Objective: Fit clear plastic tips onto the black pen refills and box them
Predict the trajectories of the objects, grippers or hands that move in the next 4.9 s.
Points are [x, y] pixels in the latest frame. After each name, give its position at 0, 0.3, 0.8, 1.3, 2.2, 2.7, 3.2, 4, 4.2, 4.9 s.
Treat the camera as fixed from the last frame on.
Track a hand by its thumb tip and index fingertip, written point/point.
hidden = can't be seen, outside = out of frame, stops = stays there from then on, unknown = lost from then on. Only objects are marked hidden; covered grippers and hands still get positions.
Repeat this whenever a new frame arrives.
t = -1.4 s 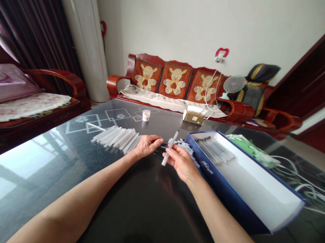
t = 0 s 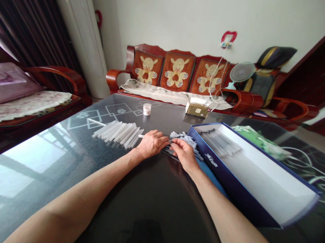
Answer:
translucent pen barrel: [156, 140] [156, 139] [156, 140] [156, 139] [153, 138] [153, 139] [149, 139] [143, 132] [150, 130] [166, 130]
black pen refill: hidden hidden hidden hidden [180, 137] [174, 138] [172, 145] hidden hidden hidden
left hand: [170, 142]/[166, 141] [169, 142]/[166, 141] [170, 143]/[166, 142] [170, 143]/[165, 142] [168, 142]/[164, 141] [169, 143]/[165, 142] [168, 144]/[165, 142] [156, 132]/[161, 128] [161, 135]/[166, 133] [161, 123]/[158, 122]
right hand: [171, 143]/[171, 141] [172, 141]/[171, 143] [173, 140]/[170, 145] [172, 141]/[170, 145] [190, 140]/[187, 139] [180, 142]/[177, 139] [179, 145]/[176, 145] [175, 145]/[174, 143] [175, 145]/[174, 140] [181, 141]/[184, 130]

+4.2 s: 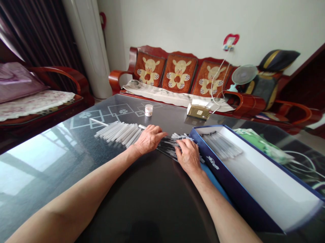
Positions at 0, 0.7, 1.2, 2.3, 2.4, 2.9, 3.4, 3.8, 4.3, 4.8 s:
translucent pen barrel: [152, 131] [168, 131] [170, 138] [169, 151] [169, 150] [171, 148] [161, 146] [131, 129] [132, 132] hidden
clear plastic pen cap: hidden [183, 138] [178, 137] [180, 143] [180, 142] [178, 142] [185, 139] [162, 152] [163, 151] [167, 150]
left hand: [163, 136]/[168, 135] [163, 125]/[160, 123] [169, 141]/[167, 141] [180, 143]/[176, 154] [179, 142]/[176, 152] [178, 147]/[172, 149] [173, 142]/[167, 149] [136, 128]/[134, 129] [136, 129]/[134, 130] [161, 135]/[159, 136]
right hand: [177, 146]/[176, 141] [183, 142]/[186, 132] [182, 141]/[182, 136] [183, 138]/[179, 140] [184, 138]/[179, 139] [181, 137]/[180, 139] [194, 137]/[191, 137] [163, 156]/[159, 151] [165, 153]/[163, 151] [169, 150]/[165, 149]

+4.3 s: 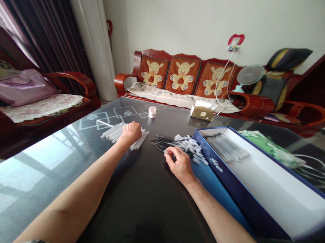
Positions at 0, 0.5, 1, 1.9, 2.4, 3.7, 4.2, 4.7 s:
translucent pen barrel: hidden hidden hidden hidden [215, 130] [161, 139] stops
left hand: [140, 131]/[138, 132] [165, 137]/[163, 137] [163, 135]/[163, 135] [163, 136]/[163, 136] [165, 137]/[166, 134] [174, 145]/[175, 143] stops
right hand: [168, 154]/[166, 152] [172, 151]/[168, 150] [193, 157]/[191, 154] [218, 147]/[218, 149] [213, 129]/[212, 129] [180, 141]/[178, 145] [177, 143]/[178, 141] [176, 144]/[178, 140]

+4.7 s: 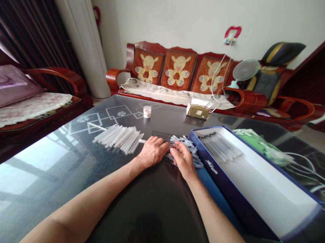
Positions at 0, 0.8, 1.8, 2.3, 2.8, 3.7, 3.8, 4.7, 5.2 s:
translucent pen barrel: [155, 143] [154, 142] [150, 142] [145, 136] [149, 134] [169, 145] [170, 146] [167, 151] [153, 141]
black pen refill: hidden [177, 143] [171, 148] [169, 148] hidden hidden hidden hidden hidden
clear plastic pen cap: hidden hidden hidden hidden hidden [181, 145] [181, 146] [174, 147] [173, 151]
left hand: [169, 149]/[168, 146] [168, 148]/[167, 145] [168, 149]/[160, 149] [160, 139]/[161, 136] [161, 137]/[164, 132] [168, 146]/[166, 145] [168, 148]/[168, 148] [173, 152]/[170, 157] [161, 140]/[162, 135]
right hand: [172, 148]/[174, 143] [183, 148]/[181, 144] [177, 151]/[176, 145] [181, 148]/[179, 146] [175, 151]/[174, 148] [187, 144]/[186, 143] [186, 144]/[185, 143] [177, 145]/[175, 146] [173, 151]/[171, 148]

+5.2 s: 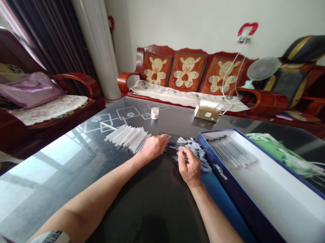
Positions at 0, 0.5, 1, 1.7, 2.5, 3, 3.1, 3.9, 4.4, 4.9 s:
translucent pen barrel: [159, 142] [123, 131] hidden hidden hidden hidden hidden hidden hidden hidden
translucent pen barrel: hidden hidden hidden hidden hidden hidden [223, 148] [166, 152] [162, 145] [163, 145]
left hand: [168, 141]/[168, 137] [129, 128]/[129, 127] [141, 127]/[142, 126] [163, 141]/[166, 138] [161, 140]/[165, 137] [161, 140]/[165, 137] [162, 140]/[165, 137] [171, 140]/[171, 143] [173, 147]/[175, 143] [175, 147]/[174, 146]
right hand: [179, 153]/[178, 150] [180, 153]/[178, 149] [181, 151]/[177, 146] [185, 138]/[183, 136] [220, 142]/[219, 143] [223, 155]/[225, 161] [226, 153]/[228, 160] [164, 154]/[164, 150] [181, 147]/[179, 144] [180, 147]/[178, 146]

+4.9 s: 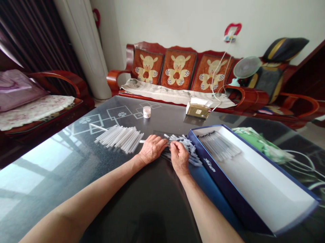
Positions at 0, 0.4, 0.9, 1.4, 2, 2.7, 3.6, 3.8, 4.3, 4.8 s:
translucent pen barrel: [156, 143] [157, 140] [157, 140] [157, 140] [156, 141] [156, 141] [155, 140] [148, 137] [142, 132] [150, 126]
black pen refill: hidden hidden hidden hidden hidden hidden [173, 142] [174, 139] [170, 141] [164, 146]
left hand: [167, 145]/[166, 143] [169, 143]/[169, 140] [169, 143]/[169, 141] [169, 143]/[169, 141] [170, 144]/[169, 142] [169, 144]/[168, 142] [171, 144]/[170, 140] [165, 139]/[163, 138] [158, 133]/[159, 129] [157, 127]/[158, 123]
right hand: [172, 144]/[171, 143] [174, 144]/[174, 140] [174, 143]/[174, 139] [175, 143]/[175, 140] [175, 143]/[172, 143] [173, 143]/[171, 144] [176, 143]/[175, 143] [185, 141]/[185, 138] [181, 144]/[178, 142] [173, 149]/[171, 143]

